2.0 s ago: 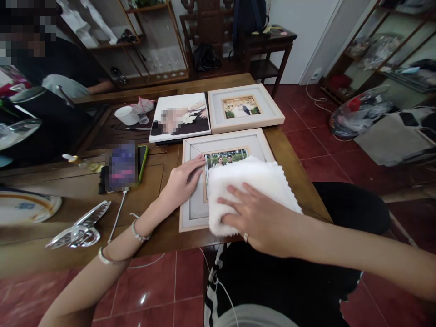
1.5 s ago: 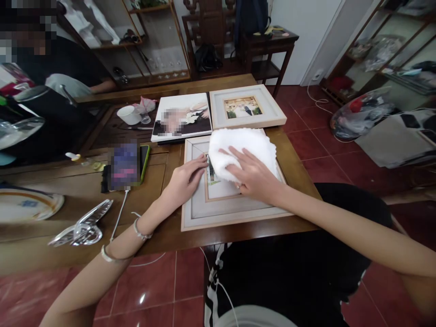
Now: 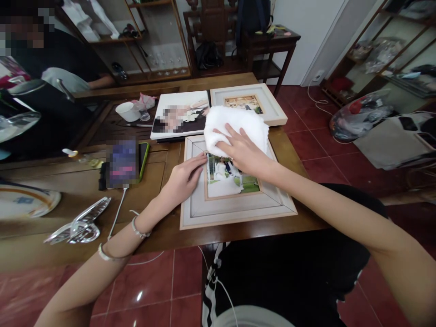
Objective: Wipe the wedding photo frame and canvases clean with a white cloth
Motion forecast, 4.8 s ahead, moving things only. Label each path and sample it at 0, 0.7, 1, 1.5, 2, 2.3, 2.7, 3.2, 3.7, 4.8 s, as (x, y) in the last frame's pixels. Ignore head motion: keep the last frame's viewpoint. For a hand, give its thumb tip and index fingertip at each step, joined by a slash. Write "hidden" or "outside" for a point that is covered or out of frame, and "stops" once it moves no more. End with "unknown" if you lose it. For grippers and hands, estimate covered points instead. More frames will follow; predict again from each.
white cloth: (236, 133) (247, 205) (243, 183) (236, 132) (228, 162) (230, 189) (279, 186) (225, 123) (238, 137) (299, 126)
left hand: (203, 168)/(211, 162) (202, 167)/(210, 160) (201, 167)/(210, 159) (203, 169)/(204, 145) (203, 180)/(207, 146) (204, 176)/(209, 148) (210, 176)/(212, 157) (210, 177)/(214, 160) (210, 176)/(213, 159) (207, 176)/(209, 158)
right hand: (240, 152)/(213, 146) (255, 231)/(230, 236) (250, 204)/(223, 206) (238, 149)/(210, 142) (214, 188)/(200, 187) (228, 219)/(210, 218) (299, 213)/(270, 222) (231, 142)/(203, 137) (250, 155)/(224, 155) (314, 162)/(291, 166)

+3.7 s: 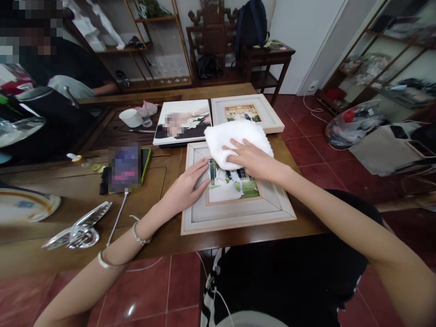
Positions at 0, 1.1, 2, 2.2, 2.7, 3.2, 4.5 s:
white cloth: (238, 144) (293, 136) (261, 162) (270, 192) (259, 154) (258, 165) (264, 187)
right hand: (249, 161)/(224, 160) (308, 169)/(287, 172) (257, 183)/(238, 176) (270, 219)/(244, 212) (258, 175)/(239, 163) (256, 187)/(235, 181) (263, 214)/(237, 208)

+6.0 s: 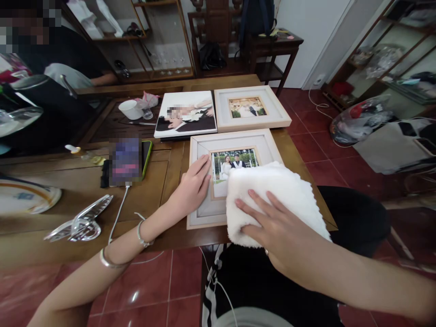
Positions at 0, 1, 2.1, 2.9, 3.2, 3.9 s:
white cloth: (274, 205) (267, 193) (253, 186) (242, 132) (229, 162) (293, 181)
left hand: (209, 176)/(213, 160) (209, 176)/(214, 160) (210, 175)/(215, 159) (210, 172)/(213, 155) (205, 169)/(203, 143) (207, 169)/(196, 145)
right hand: (269, 236)/(238, 228) (255, 223)/(232, 213) (254, 214)/(228, 210) (243, 151)/(218, 142) (226, 187)/(208, 187) (326, 212)/(301, 217)

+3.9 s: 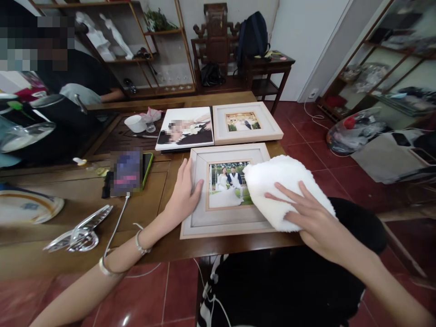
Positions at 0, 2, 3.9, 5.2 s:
white cloth: (286, 192) (283, 220) (334, 174) (268, 181)
framed wedding photo of couple on green lawn: (231, 185) (247, 113) stops
white canvas with close-up wedding portrait: (185, 127) (185, 127) (185, 208) (231, 190)
left hand: (203, 180)/(193, 158) (228, 112)/(223, 112) (144, 181)/(144, 176) (217, 167)/(209, 158)
right hand: (311, 222)/(288, 227) (273, 112)/(276, 114) (343, 201)/(335, 172) (261, 198)/(249, 198)

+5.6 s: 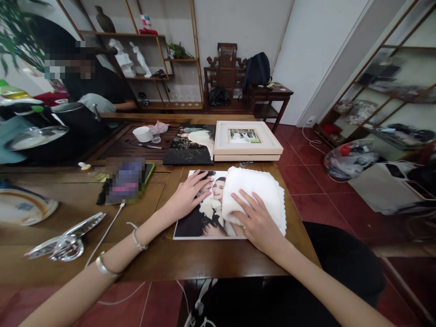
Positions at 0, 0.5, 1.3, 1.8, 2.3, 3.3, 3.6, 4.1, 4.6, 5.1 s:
white cloth: (254, 200) (260, 182) (258, 175) (256, 180) (251, 221) (260, 238) (251, 191) (253, 183) (263, 240) (260, 178)
left hand: (210, 192)/(213, 180) (209, 202)/(210, 181) stops
right hand: (243, 218)/(232, 215) (260, 195)/(242, 192) (257, 194)/(239, 189) (253, 200)/(238, 196) (253, 252)/(235, 250) (255, 271)/(241, 268) (247, 217)/(235, 212) (248, 204)/(237, 199) (270, 276)/(258, 279) (254, 194)/(245, 189)

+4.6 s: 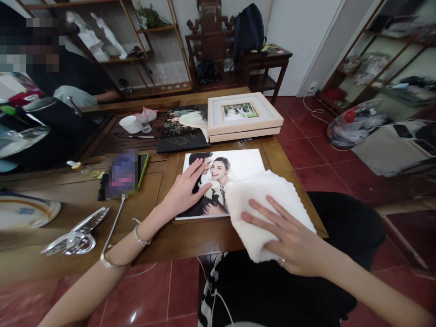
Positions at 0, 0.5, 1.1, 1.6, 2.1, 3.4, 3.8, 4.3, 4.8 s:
white cloth: (268, 213) (261, 154) (270, 200) (261, 157) (268, 188) (265, 193) (260, 206) (252, 152) (257, 215)
left hand: (211, 184)/(208, 164) (211, 184)/(207, 164) (213, 184)/(207, 164) (202, 180)/(205, 164) stops
right hand: (276, 246)/(265, 250) (255, 170)/(245, 166) (276, 228)/(267, 235) (256, 174)/(246, 171) (267, 213)/(256, 217) (262, 219)/(250, 221) (258, 234)/(248, 236) (246, 170)/(235, 165) (250, 244)/(245, 248)

